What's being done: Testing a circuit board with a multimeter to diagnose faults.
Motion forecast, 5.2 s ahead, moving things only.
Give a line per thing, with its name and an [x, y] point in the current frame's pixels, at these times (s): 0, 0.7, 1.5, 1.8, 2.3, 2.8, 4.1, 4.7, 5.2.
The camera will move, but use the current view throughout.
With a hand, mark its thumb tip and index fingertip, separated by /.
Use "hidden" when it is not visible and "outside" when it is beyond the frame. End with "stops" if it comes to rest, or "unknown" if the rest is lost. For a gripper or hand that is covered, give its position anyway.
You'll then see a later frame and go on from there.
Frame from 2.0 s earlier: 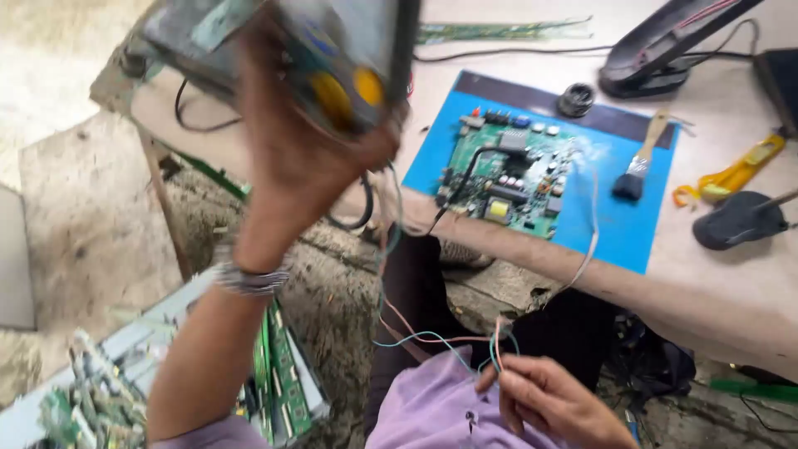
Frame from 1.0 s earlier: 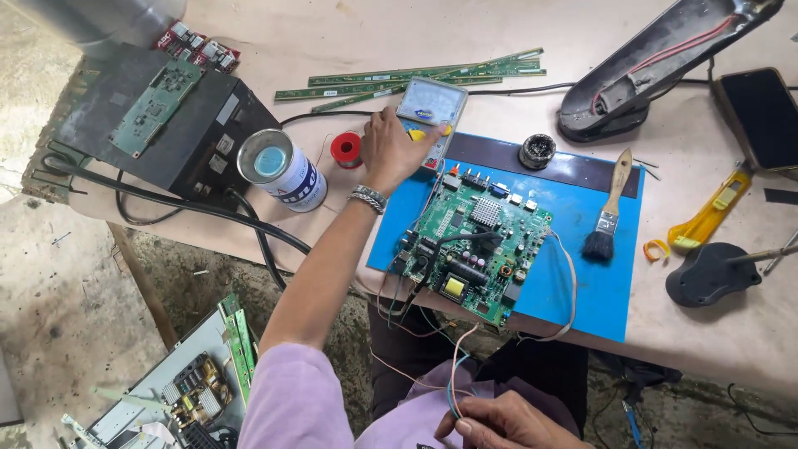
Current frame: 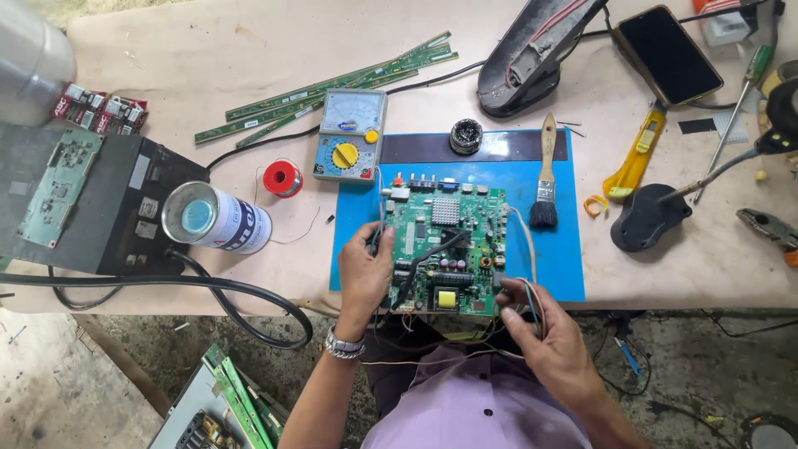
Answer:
green main circuit board: [444, 246] [438, 227] stops
red-tipped grey test probe: hidden hidden [577, 369] [672, 387] [611, 435] [561, 363] [539, 275] [526, 291] [544, 298]
black-tipped grey test probe: hidden hidden [595, 364] [574, 375] [536, 395] [349, 345] [328, 200] [419, 279] [421, 285]
left hand: [393, 230]/[392, 228] [382, 211]/[377, 213] [380, 385]/[400, 397] [283, 412]/[308, 428] [551, 410]/[569, 341] [366, 315]/[403, 312] [331, 165]/[335, 152] [453, 269]/[455, 256] [456, 268]/[462, 263]
right hand: [507, 313]/[500, 279] [498, 288]/[514, 262] [591, 369]/[581, 352] [668, 342]/[648, 359] outside [527, 332]/[529, 314] [532, 277]/[527, 241] [493, 268]/[486, 254] [503, 279]/[505, 258]

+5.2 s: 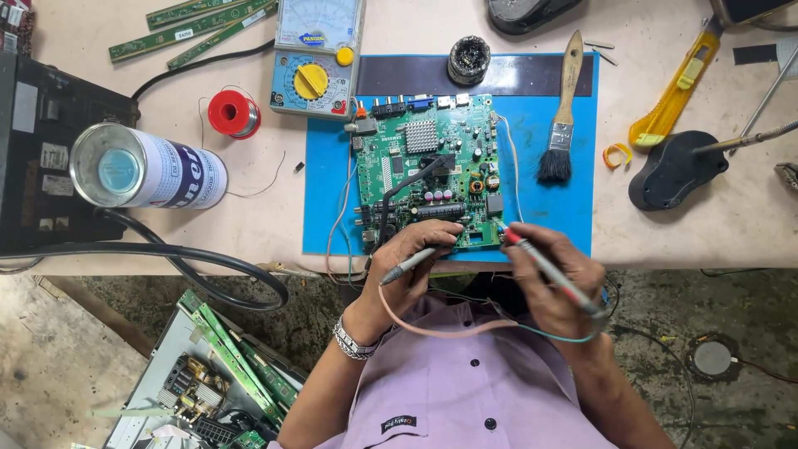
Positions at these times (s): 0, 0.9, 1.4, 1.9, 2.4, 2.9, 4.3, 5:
red-tipped grey test probe: [551, 272] [526, 279] [526, 277] [524, 282] [525, 284] [526, 282] [541, 282] [535, 285]
right hand: [505, 248]/[509, 224] [481, 244]/[478, 231] [475, 243]/[479, 234] [482, 253]/[480, 240] [480, 255]/[478, 242] [483, 254]/[480, 241] [495, 250]/[492, 239] [489, 254]/[488, 243]

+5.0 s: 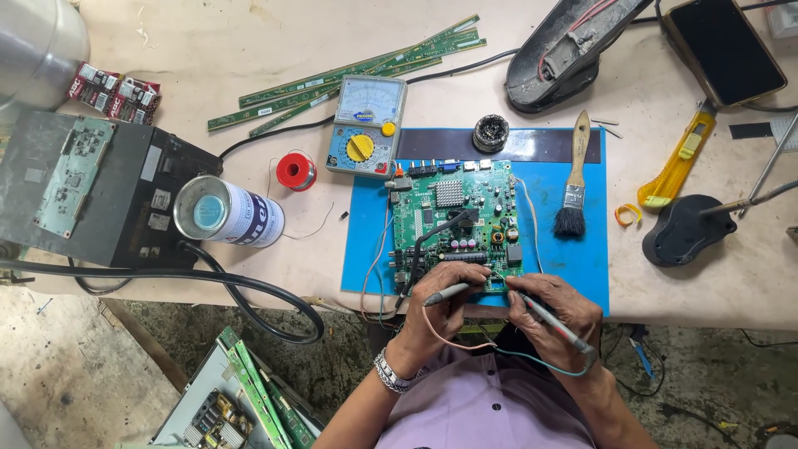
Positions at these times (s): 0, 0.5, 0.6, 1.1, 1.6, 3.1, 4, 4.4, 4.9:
red-tipped grey test probe: [554, 323] [562, 320] [571, 318] [578, 316] [572, 312] [603, 281] [394, 154] [672, 292] [629, 310]
black-tipped grey test probe: [448, 293] [446, 283] [445, 281] [451, 284] [460, 282] [476, 283] [478, 292] [473, 278] [474, 279]
left hand: [469, 288]/[483, 282] [486, 280]/[487, 276] [486, 276]/[487, 272] [487, 273]/[492, 268] [495, 273]/[498, 267] [498, 276]/[505, 264] [506, 295]/[498, 275] [492, 273]/[503, 262] [505, 270]/[510, 267]
right hand: [510, 293]/[509, 283] [518, 286]/[517, 276] [532, 281]/[529, 268] [542, 281]/[539, 271] [539, 279]/[538, 269] [563, 245]/[559, 230] [376, 144]/[352, 126] [637, 252]/[607, 243] [596, 281]/[579, 266]

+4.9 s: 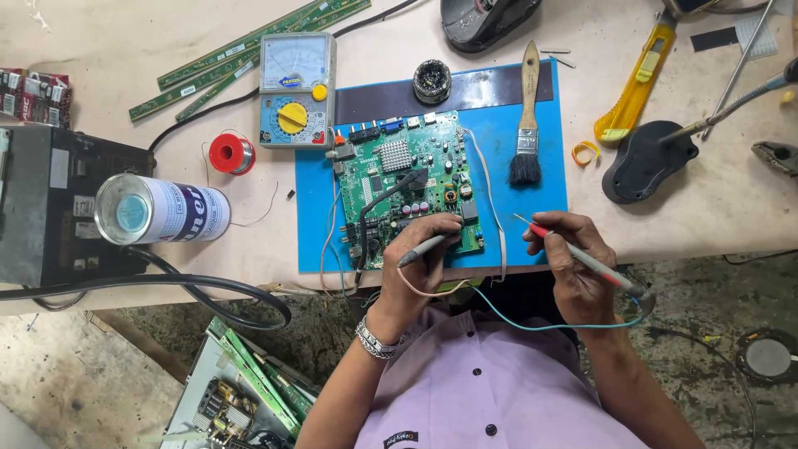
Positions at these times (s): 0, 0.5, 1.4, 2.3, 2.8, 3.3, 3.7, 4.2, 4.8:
red-tipped grey test probe: [586, 259] [534, 240] [529, 245] [524, 255] [522, 262] [521, 256] [542, 251] [557, 240] [581, 231]
black-tipped grey test probe: [424, 248] [427, 248] [429, 252] [430, 251] [434, 250] [448, 247] [429, 256] [452, 315] [512, 282]
left hand: [456, 234]/[460, 230] [456, 233]/[462, 228] [450, 240]/[456, 231] [451, 240]/[456, 230] [453, 240]/[458, 231] [473, 246]/[464, 232] [464, 252]/[464, 245] [475, 278]/[483, 263] [383, 217]/[397, 200]
right hand: [551, 233]/[533, 219] [486, 223]/[480, 218] [481, 244]/[478, 231] [479, 250]/[473, 237] [476, 254]/[472, 238] [476, 262]/[462, 240] [494, 241]/[487, 228] [502, 234]/[497, 224] [536, 219]/[533, 210]

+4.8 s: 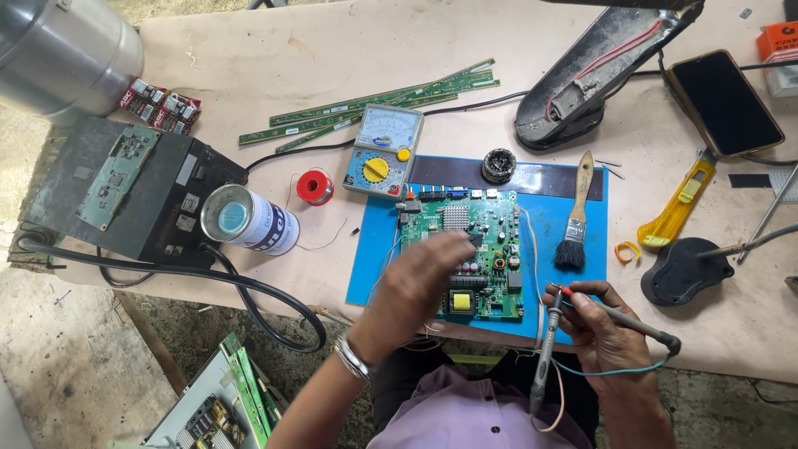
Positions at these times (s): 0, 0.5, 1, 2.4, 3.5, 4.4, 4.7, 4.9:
red-tipped grey test probe: [620, 318] [622, 316] [620, 314] [613, 315] [581, 330] [581, 306] [578, 313] [589, 323]
black-tipped grey test probe: [546, 353] [543, 345] [540, 346] [517, 357] [471, 306] stops
left hand: [450, 261]/[471, 248] [405, 160]/[404, 144] [406, 159]/[402, 145] [546, 321]/[578, 306] [506, 296]/[507, 285] stops
right hand: [577, 298]/[575, 289] [581, 295]/[577, 286] [577, 293]/[574, 286] [570, 290]/[568, 282] [533, 296]/[540, 292] [533, 291]/[531, 287] [530, 292]/[527, 285] [542, 293]/[543, 289]

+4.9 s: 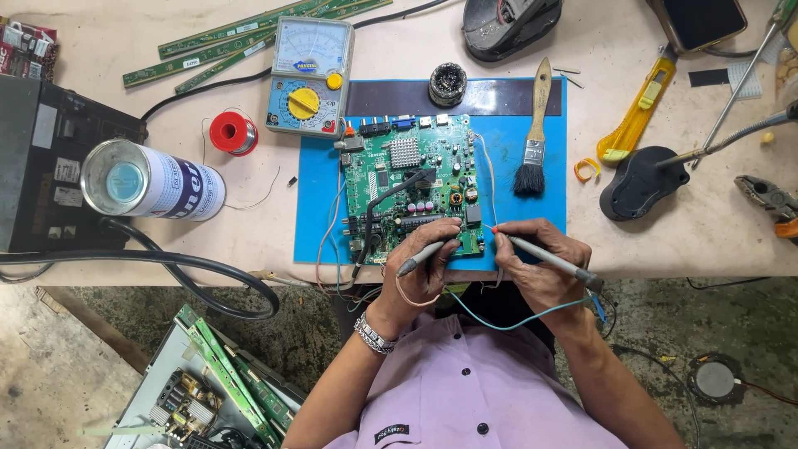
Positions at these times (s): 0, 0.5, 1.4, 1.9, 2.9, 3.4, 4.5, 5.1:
red-tipped grey test probe: [547, 257] [534, 262] [538, 257] [540, 255] [535, 259] [533, 259] [534, 240] [534, 236]
black-tipped grey test probe: [423, 256] [420, 258] [428, 256] [430, 254] [426, 260] [426, 262] [433, 249] [434, 242]
right hand: [499, 232]/[499, 227] [483, 233]/[486, 231] [491, 233]/[497, 228] [489, 233]/[493, 229] [479, 246]/[483, 233] stops

